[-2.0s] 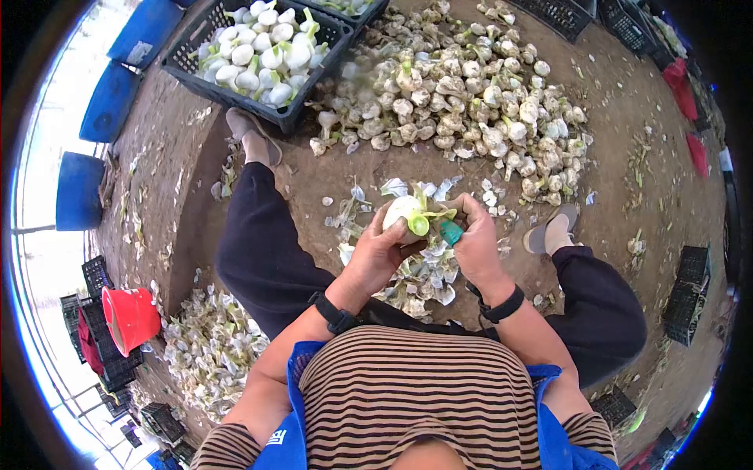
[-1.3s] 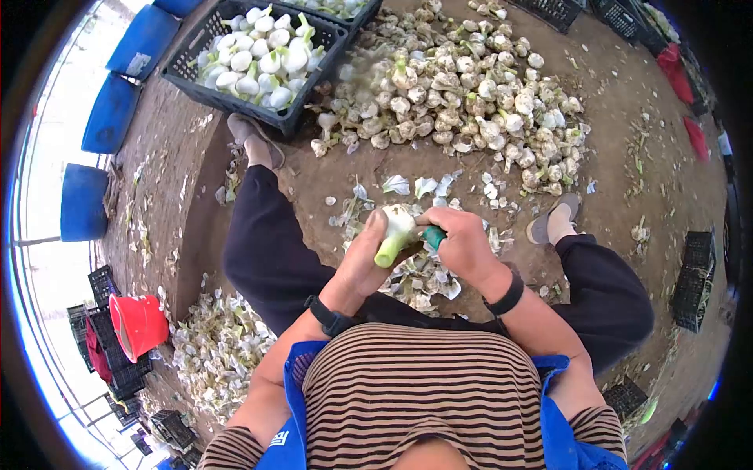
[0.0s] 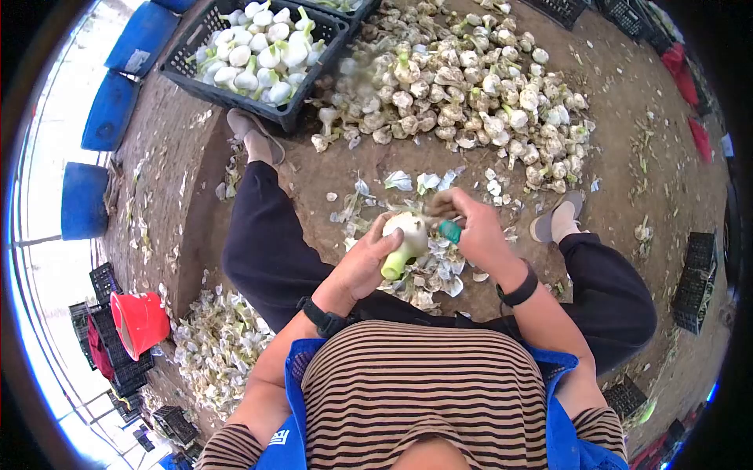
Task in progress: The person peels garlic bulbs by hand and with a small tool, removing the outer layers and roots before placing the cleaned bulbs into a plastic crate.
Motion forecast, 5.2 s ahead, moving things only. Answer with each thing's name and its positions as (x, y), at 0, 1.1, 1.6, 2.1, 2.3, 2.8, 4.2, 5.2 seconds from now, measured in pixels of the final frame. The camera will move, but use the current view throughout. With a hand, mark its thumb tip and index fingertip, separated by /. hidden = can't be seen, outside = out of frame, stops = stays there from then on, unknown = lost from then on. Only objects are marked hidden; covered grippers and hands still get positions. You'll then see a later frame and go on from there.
small green-handled knife: (448, 230) (427, 255) (458, 236) (445, 230) (449, 218) (485, 147) (446, 227) (434, 244)
large garlic bulb with thick stem: (405, 236) (403, 240) (411, 242) (403, 227) (395, 218) (194, 70) stops
left hand: (400, 229)/(407, 215) (411, 267)/(403, 227) (409, 272)/(400, 205) (415, 259)/(409, 204) (407, 244)/(408, 196) (294, 85)/(303, 81) (387, 202)/(414, 208) (396, 224)/(407, 213)
right hand: (440, 223)/(436, 205) (432, 249)/(428, 239) (460, 233)/(453, 223) (445, 219)/(439, 205) (455, 220)/(449, 214) (490, 145)/(486, 132) (434, 222)/(435, 203) (438, 232)/(429, 222)

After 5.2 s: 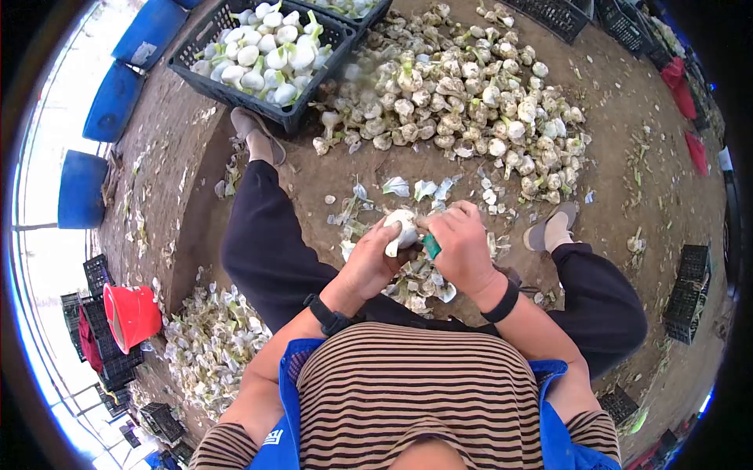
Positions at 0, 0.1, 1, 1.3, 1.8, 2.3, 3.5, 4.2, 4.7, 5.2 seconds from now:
small green-handled knife: (431, 244) (429, 244) (450, 222) (447, 223) (496, 160) (436, 209) (447, 227) (434, 232) (433, 237) (441, 225)
white garlic bulb: (400, 228) (402, 232) (417, 241) (416, 218) hidden hidden hidden hidden hidden hidden
garlic bulb with long green stem: hidden hidden hidden hidden (497, 147) (421, 196) (412, 214) (404, 224) stops
left hand: (395, 224)/(406, 215) (396, 228)/(406, 217) (419, 259)/(405, 213) (424, 233)/(413, 203) (324, 93)/(334, 92) (418, 188)/(430, 189) (391, 205)/(413, 212) (386, 215)/(408, 216) (382, 218)/(399, 213) (389, 221)/(402, 212)
right hand: (435, 233)/(427, 224) (439, 232)/(429, 222) (455, 218)/(453, 211) (447, 221)/(436, 211) (499, 159)/(511, 153) (435, 199)/(432, 173) (435, 220)/(434, 203) (427, 224)/(421, 212) (424, 227)/(421, 210) (442, 219)/(438, 198)

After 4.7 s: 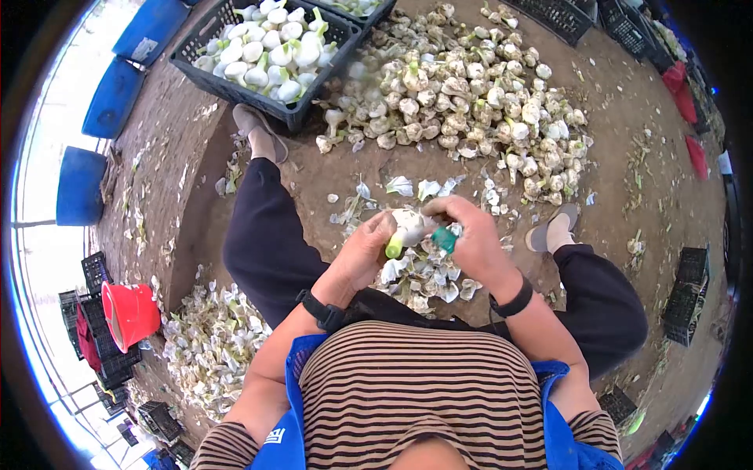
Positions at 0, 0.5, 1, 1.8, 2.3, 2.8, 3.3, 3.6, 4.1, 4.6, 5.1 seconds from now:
small green-handled knife: (442, 237) (450, 226) (437, 236) (465, 215) (448, 246) (467, 226) (455, 209) (457, 235) (473, 176) (479, 145) (439, 208)
garlic bulb with long green stem: (406, 228) (410, 229) (412, 223) (437, 224) (411, 221) (403, 231) (421, 250) (414, 231) (423, 190) hidden hidden
left hand: (391, 218)/(407, 213) (399, 222)/(410, 212) (421, 241)/(407, 196) (409, 233)/(422, 222) (408, 223)/(410, 203) (389, 245)/(400, 205) (420, 276)/(417, 214) (413, 254)/(408, 204) (432, 191)/(433, 167) (393, 11)/(389, 10) (423, 184)/(426, 180)
right hand: (433, 227)/(431, 210) (450, 219)/(447, 198) (425, 228)/(435, 211) (460, 208)/(458, 199) (433, 237)/(428, 224) (469, 213)/(484, 183) (455, 199)/(454, 191) (440, 223)/(435, 209) (471, 215)/(464, 207) (488, 143)/(490, 132) (436, 192)/(450, 175)

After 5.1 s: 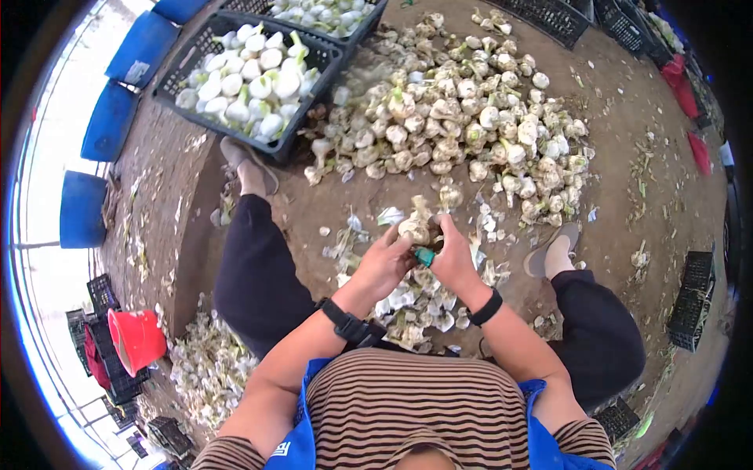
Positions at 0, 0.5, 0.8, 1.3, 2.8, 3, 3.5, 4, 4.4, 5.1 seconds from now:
small green-handled knife: (424, 255) (421, 282) (420, 288) (439, 283) (454, 281) (513, 240) (406, 301) (442, 276) (427, 312) (440, 272)
garlic bulb with dirty skin: (414, 229) (393, 280) (389, 276) (393, 267) (403, 287) (395, 303) (380, 283) (393, 298) (390, 283) (323, 101)
left hand: (405, 233)/(411, 224) (407, 299)/(384, 263) (395, 291)/(387, 258) (388, 279)/(388, 253) (388, 296)/(407, 267) (385, 317)/(403, 278) (367, 279)/(385, 263) (395, 318)/(392, 276) (387, 293)/(387, 265) (311, 97)/(326, 91)
right hand: (420, 239)/(436, 219) (409, 275)/(413, 263) (408, 278)/(415, 256) (418, 277)/(420, 251) (439, 269)/(433, 256) (490, 235)/(483, 219) (406, 291)/(398, 278) (457, 265)/(453, 254) (415, 298)/(414, 270) (447, 271)/(439, 265)

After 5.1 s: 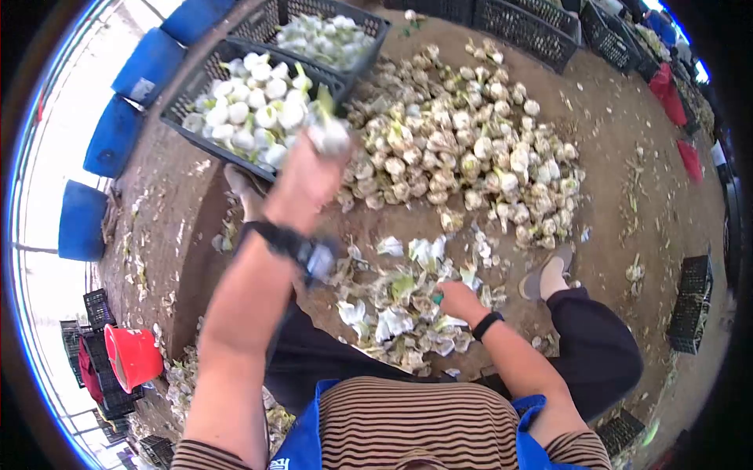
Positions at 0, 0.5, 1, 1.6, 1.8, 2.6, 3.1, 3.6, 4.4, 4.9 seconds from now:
small green-handled knife: (438, 297) (451, 223) (433, 304) (423, 310) (424, 307) (418, 318) (423, 301) (417, 329) (416, 336) (427, 332)
round garlic bulb with short stem: (452, 220) (440, 224) (403, 302) (385, 302) (389, 299) (381, 310) (389, 324) (387, 318) (392, 324) (393, 321)
left hand: (318, 130)/(332, 125) (384, 227)/(387, 220) (415, 320)/(398, 277) (370, 301)/(385, 284) (370, 287)/(396, 281) (372, 304)/(391, 290) (380, 311)/(399, 303) (376, 305)/(398, 300) (407, 340)/(392, 307) (400, 341)/(385, 304)
right hand: (445, 296)/(437, 290) (452, 225)/(454, 214) (422, 291)/(419, 283) (414, 297)/(415, 287) (413, 297)/(418, 293) (411, 312)/(406, 297) (425, 295)/(420, 288) (424, 314)/(416, 304) (424, 329)/(412, 319) (424, 322)/(419, 306)

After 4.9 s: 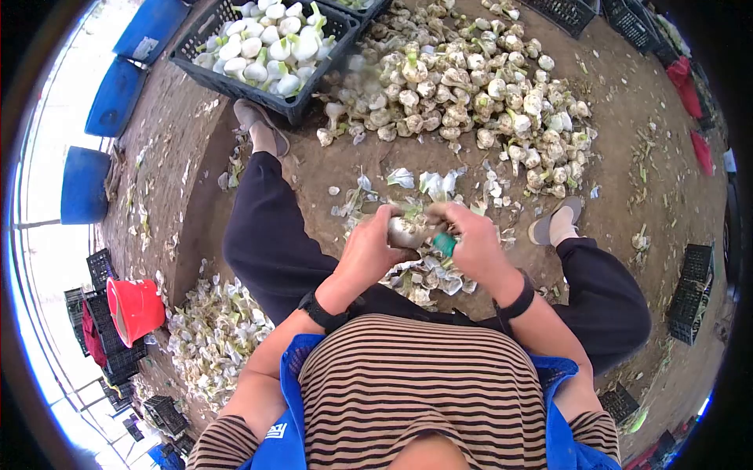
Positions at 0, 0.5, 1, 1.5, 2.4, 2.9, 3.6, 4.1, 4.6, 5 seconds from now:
small green-handled knife: (444, 243) (448, 229) (430, 250) (444, 235) (409, 70) (438, 204) (432, 215) (448, 237) (425, 227) hidden
garlic bulb with green stem: hidden hidden hidden hidden (411, 61) (410, 193) (398, 204) (392, 213) (395, 227) (407, 234)
left hand: (413, 256)/(399, 215) (412, 259)/(411, 216) (406, 259)/(406, 214) (420, 260)/(414, 211) (399, 138)/(400, 135) (422, 211)/(407, 175) (379, 191)/(404, 190) (373, 208)/(398, 201) (383, 212)/(408, 215) (412, 256)/(404, 213)
right hand: (441, 233)/(436, 214) (451, 225)/(443, 211) (436, 237)/(431, 228) (443, 231)/(432, 217) (413, 71)/(416, 57) (424, 187)/(427, 181) (423, 203)/(422, 185) (447, 223)/(449, 204) (430, 210)/(421, 202) (461, 235)/(455, 229)

